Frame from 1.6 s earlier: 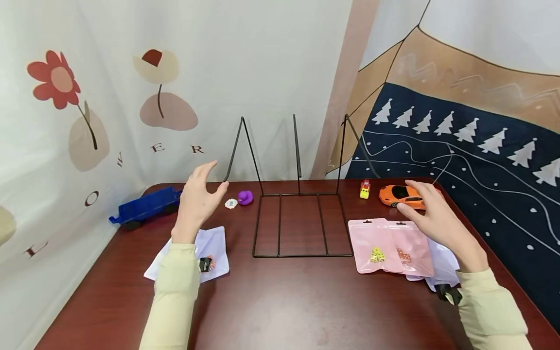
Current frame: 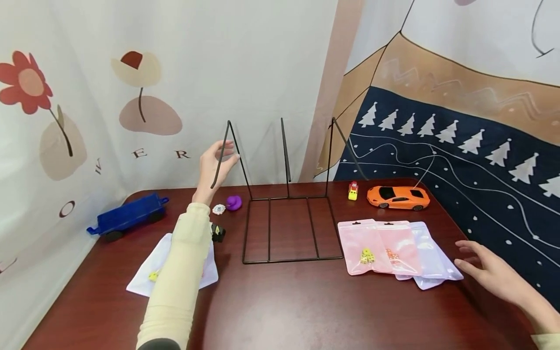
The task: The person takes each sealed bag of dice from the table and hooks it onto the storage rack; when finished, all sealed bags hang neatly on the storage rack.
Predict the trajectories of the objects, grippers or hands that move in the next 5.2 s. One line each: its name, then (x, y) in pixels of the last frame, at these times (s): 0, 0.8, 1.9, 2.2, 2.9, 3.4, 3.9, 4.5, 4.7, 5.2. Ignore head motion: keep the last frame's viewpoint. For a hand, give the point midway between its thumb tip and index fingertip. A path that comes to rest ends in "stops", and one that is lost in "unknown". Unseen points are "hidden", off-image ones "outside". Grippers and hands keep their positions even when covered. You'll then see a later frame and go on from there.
lavender bag with yellow dice: (434, 257) (437, 258) (457, 250) (464, 236) (463, 217) (449, 214) (436, 216) (415, 218) (409, 219) (389, 219)
right hand: (449, 255) (444, 270) (476, 263) (487, 253) (486, 239) (473, 238) (458, 243) (435, 244) (429, 245) (411, 242)

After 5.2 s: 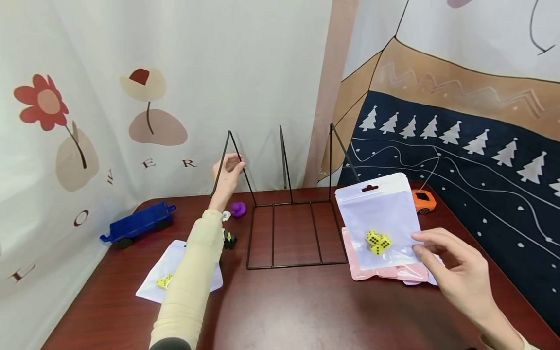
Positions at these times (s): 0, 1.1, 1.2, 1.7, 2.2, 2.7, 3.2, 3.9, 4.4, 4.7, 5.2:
lavender bag with yellow dice: (380, 222) (366, 211) (365, 209) (358, 203) (355, 196) (354, 191) (350, 185) (345, 175) (344, 170) (341, 165) (340, 160)
right hand: (409, 245) (393, 233) (391, 231) (383, 225) (378, 219) (375, 211) (369, 204) (362, 194) (359, 186) (356, 182) (354, 175)

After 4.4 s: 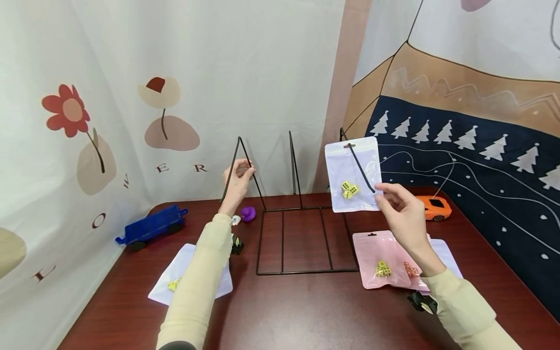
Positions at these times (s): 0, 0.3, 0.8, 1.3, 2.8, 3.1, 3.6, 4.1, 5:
lavender bag with yellow dice: (354, 175) (351, 170) (350, 165) (348, 161) stops
right hand: (369, 191) (367, 187) (364, 181) (360, 178) (380, 188) (384, 193) (398, 205) (411, 215) (428, 232)

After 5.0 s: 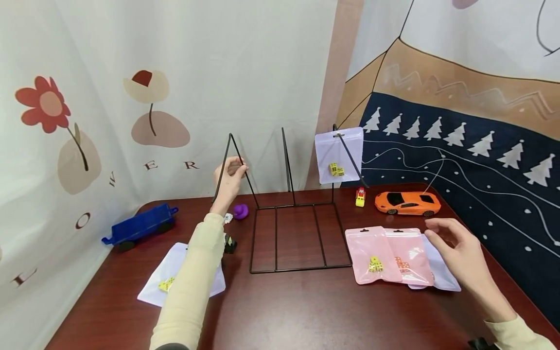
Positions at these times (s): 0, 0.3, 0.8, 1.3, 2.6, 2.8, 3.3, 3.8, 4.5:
lavender bag with orange dice: (436, 262) (436, 262) (436, 262) (436, 262) (432, 262) (432, 262) (433, 259) (437, 256) (443, 245)
right hand: (420, 228) (425, 236) (432, 246) (439, 256) (439, 273) (437, 272) (440, 270) (446, 265) (459, 256)

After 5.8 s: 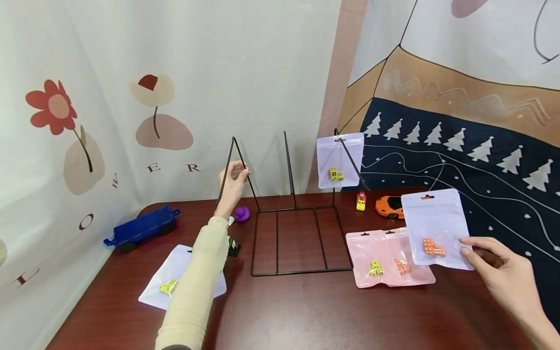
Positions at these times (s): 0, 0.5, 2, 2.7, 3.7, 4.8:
lavender bag with orange dice: (437, 229) (430, 230) (401, 232) (390, 226) (375, 217) (363, 204)
right hand: (457, 245) (453, 248) (428, 252) (418, 245) (400, 234) (386, 222)

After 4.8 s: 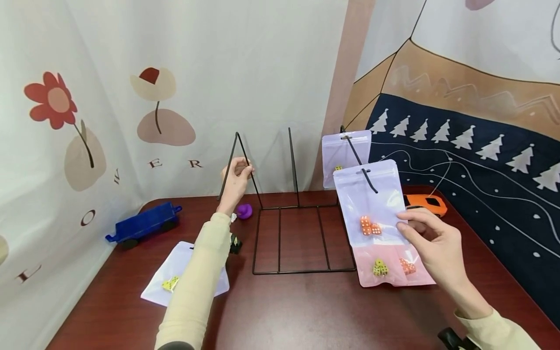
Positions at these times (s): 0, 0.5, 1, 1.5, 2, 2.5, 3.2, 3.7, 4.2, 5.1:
lavender bag with orange dice: (371, 204) (366, 195) (362, 188) (358, 179) (355, 173) (352, 170) stops
right hand: (393, 222) (387, 213) (380, 205) (374, 195) (369, 189) (364, 186) (375, 190) (393, 204) (409, 220) (424, 249)

